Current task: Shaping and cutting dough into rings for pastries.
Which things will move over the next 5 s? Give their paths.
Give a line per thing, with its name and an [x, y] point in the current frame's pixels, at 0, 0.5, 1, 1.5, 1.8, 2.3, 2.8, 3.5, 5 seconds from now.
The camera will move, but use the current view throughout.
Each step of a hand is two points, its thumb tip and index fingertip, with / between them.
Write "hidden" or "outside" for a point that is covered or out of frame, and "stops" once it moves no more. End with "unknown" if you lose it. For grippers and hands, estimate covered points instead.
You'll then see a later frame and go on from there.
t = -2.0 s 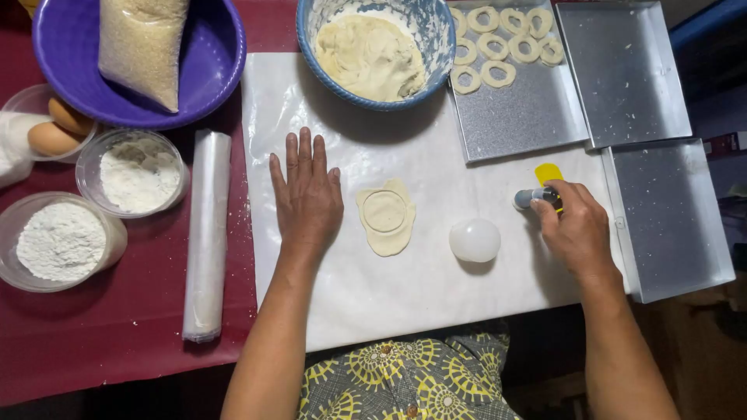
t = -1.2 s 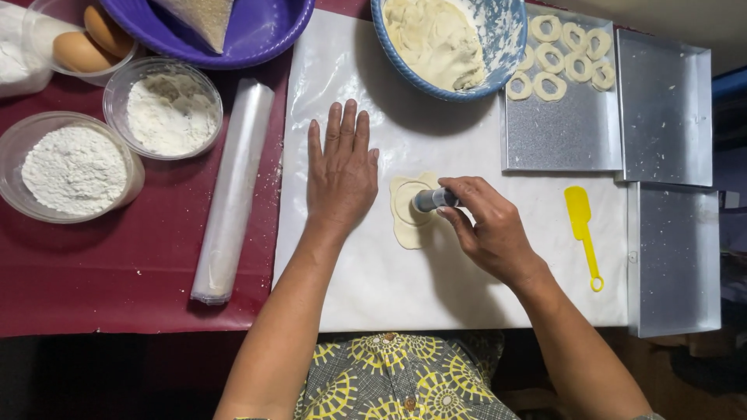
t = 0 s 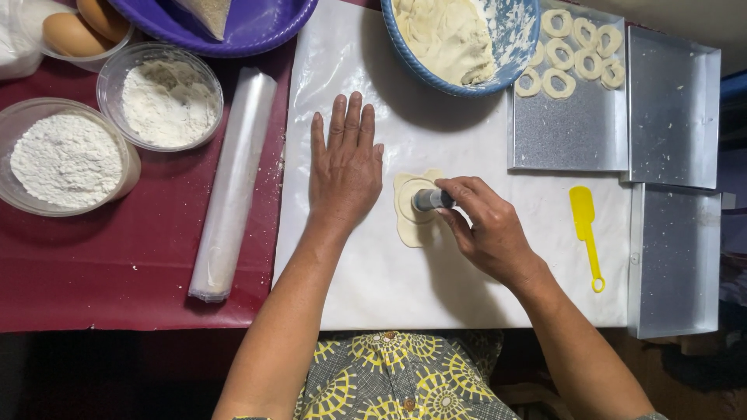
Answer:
small grey cylindrical cutter: [432, 199] [431, 201] [430, 202] [429, 201] [429, 200] [428, 201] [428, 199] [560, 219] [560, 225]
left hand: [380, 147]/[368, 107] [382, 147]/[368, 106] [382, 147]/[369, 106] [383, 148]/[369, 106] [383, 148]/[370, 106] [383, 148]/[370, 106] [383, 148]/[370, 106] [382, 147]/[383, 111] [435, 221]/[435, 216]
right hand: [439, 211]/[436, 183] [437, 213]/[435, 190] [438, 211]/[430, 189] [438, 210]/[433, 189] [437, 210]/[433, 189] [438, 210]/[431, 190] [433, 211]/[435, 193] [574, 234]/[575, 206] [473, 222]/[469, 212]

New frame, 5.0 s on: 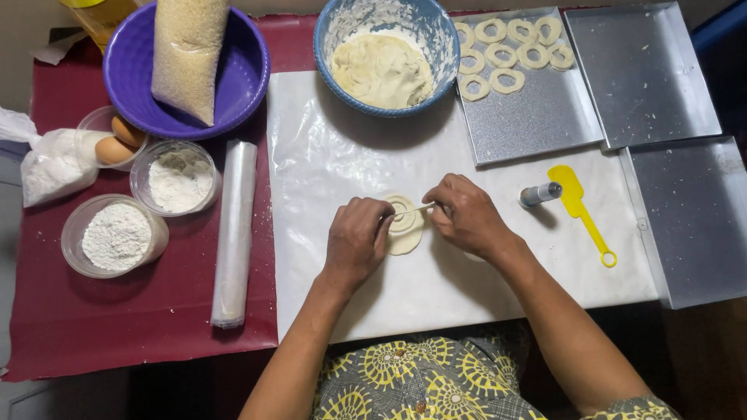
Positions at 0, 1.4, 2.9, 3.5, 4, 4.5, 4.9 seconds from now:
dough trimmings: [403, 236] [404, 247] [343, 232] [344, 233] [336, 236] [327, 243] hidden
small dough disc: [398, 211] [398, 211] [391, 208] [392, 207] [365, 222] [332, 248] hidden
left hand: [392, 218]/[388, 213] [419, 258]/[390, 225] [329, 243]/[336, 215] [329, 244]/[335, 216] [333, 236]/[332, 224] [317, 232]/[326, 222] [323, 217]/[325, 213]
right hand: [436, 210]/[431, 203] [443, 261]/[440, 248] [392, 209]/[395, 206] [394, 205]/[397, 201] [367, 222]/[367, 216] [343, 251]/[334, 242] [385, 248]/[376, 244]

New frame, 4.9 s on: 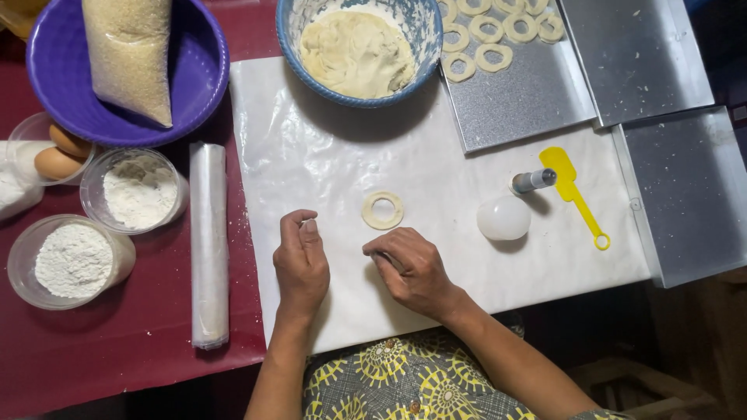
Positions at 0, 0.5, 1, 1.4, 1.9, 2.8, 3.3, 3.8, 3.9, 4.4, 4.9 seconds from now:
left hand: [310, 223]/[312, 218] [346, 250]/[344, 201] [355, 240]/[346, 230] [374, 209]/[375, 190] [383, 200]/[379, 198] [381, 202]/[376, 202] stops
right hand: [379, 256]/[369, 253] [414, 213]/[409, 207] [406, 204]/[400, 190] [397, 206]/[393, 190] [396, 202]/[397, 196] [398, 205]/[399, 202] [402, 213]/[404, 208] [405, 216]/[407, 211] [405, 217]/[408, 214] [401, 222]/[399, 210] [401, 222]/[398, 215]

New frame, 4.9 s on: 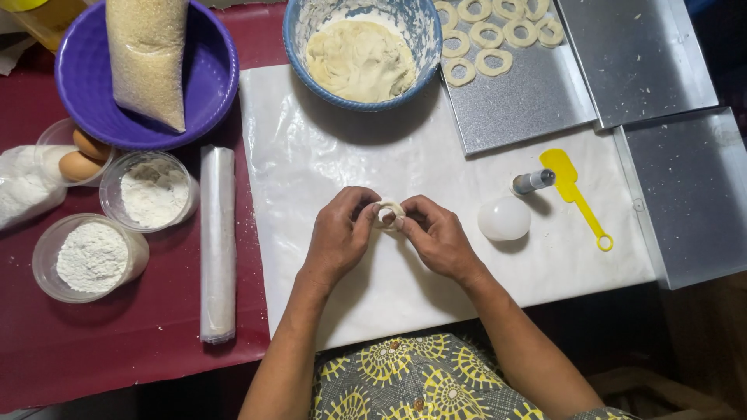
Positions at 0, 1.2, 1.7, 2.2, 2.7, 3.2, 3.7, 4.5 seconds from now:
dough ring: [388, 216] [493, 178] [554, 67] [529, 60] [528, 62] stops
left hand: [375, 206]/[377, 203] [427, 180]/[424, 177] [421, 182]/[417, 177] [420, 186]/[415, 181] [419, 187]/[413, 183] [415, 190]/[413, 183] stops
right hand: [397, 222]/[395, 216] [519, 167]/[508, 159] [568, 48]/[560, 53] [541, 39]/[535, 44] [538, 46]/[532, 49] [539, 56]/[537, 55] [550, 54]/[547, 54] [557, 61]/[545, 54]

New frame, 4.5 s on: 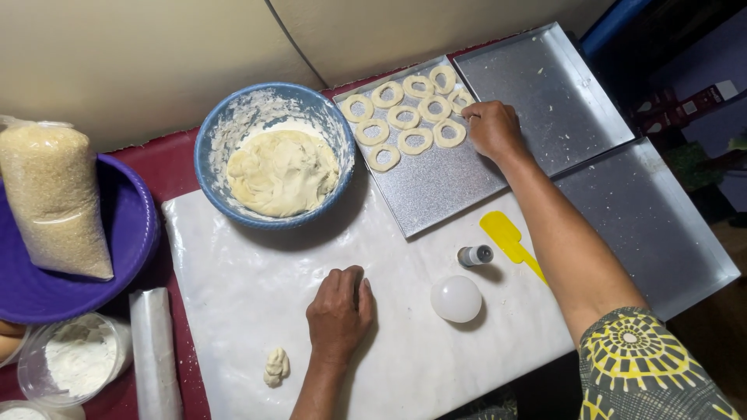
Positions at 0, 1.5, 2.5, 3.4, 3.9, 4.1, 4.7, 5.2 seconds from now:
dough trimmings: [277, 366] [277, 366] [277, 366] [277, 366] [283, 360] [274, 367] [305, 386] [289, 287]
left hand: [362, 283]/[358, 276] [363, 283]/[359, 276] [363, 283]/[359, 275] [341, 331]/[341, 315] [288, 379]/[279, 363] [270, 386]/[271, 361] [284, 360]/[308, 314] [284, 290]/[297, 276]
right hand: [475, 120]/[464, 115] [448, 143]/[450, 139] [483, 117]/[475, 111] [404, 268]/[396, 260] [306, 370]/[291, 348] [299, 379]/[283, 352] [283, 416]/[288, 325] [323, 249]/[318, 239]

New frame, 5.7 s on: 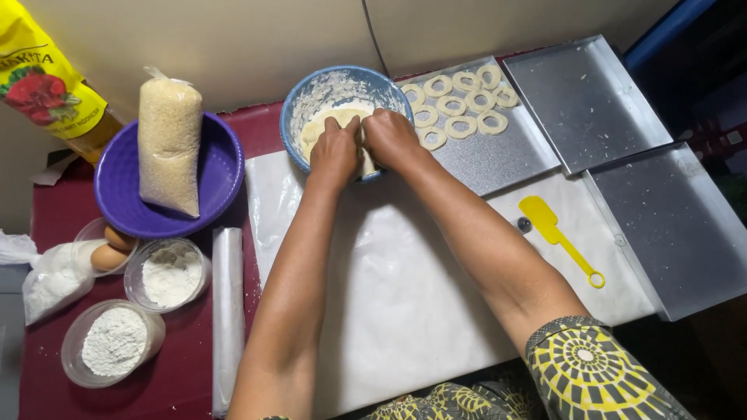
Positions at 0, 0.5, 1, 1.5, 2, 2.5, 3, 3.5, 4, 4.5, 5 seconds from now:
dough trimmings: hidden hidden hidden hidden [384, 261] hidden hidden hidden hidden [408, 270] hidden
pinch of fresh dough: hidden [366, 130] [360, 126] [384, 175] [385, 260] hidden hidden hidden hidden [408, 270] hidden
left hand: [349, 144]/[355, 119] [357, 132]/[357, 121] [363, 132]/[354, 121] [377, 152]/[398, 161] [373, 239]/[385, 211] [343, 265]/[357, 214] [332, 268]/[367, 238] [360, 278]/[388, 253] [343, 265]/[362, 237] [388, 257]/[399, 229] [341, 244]/[359, 220]
right hand: [372, 135]/[372, 133] [373, 132]/[375, 133] [358, 121]/[357, 113] [388, 177]/[390, 167] [376, 207]/[368, 169] [346, 275]/[357, 213] [361, 289]/[365, 233] [359, 266]/[366, 219] [364, 302]/[361, 243] [407, 218]/[408, 191] [365, 293]/[360, 233]

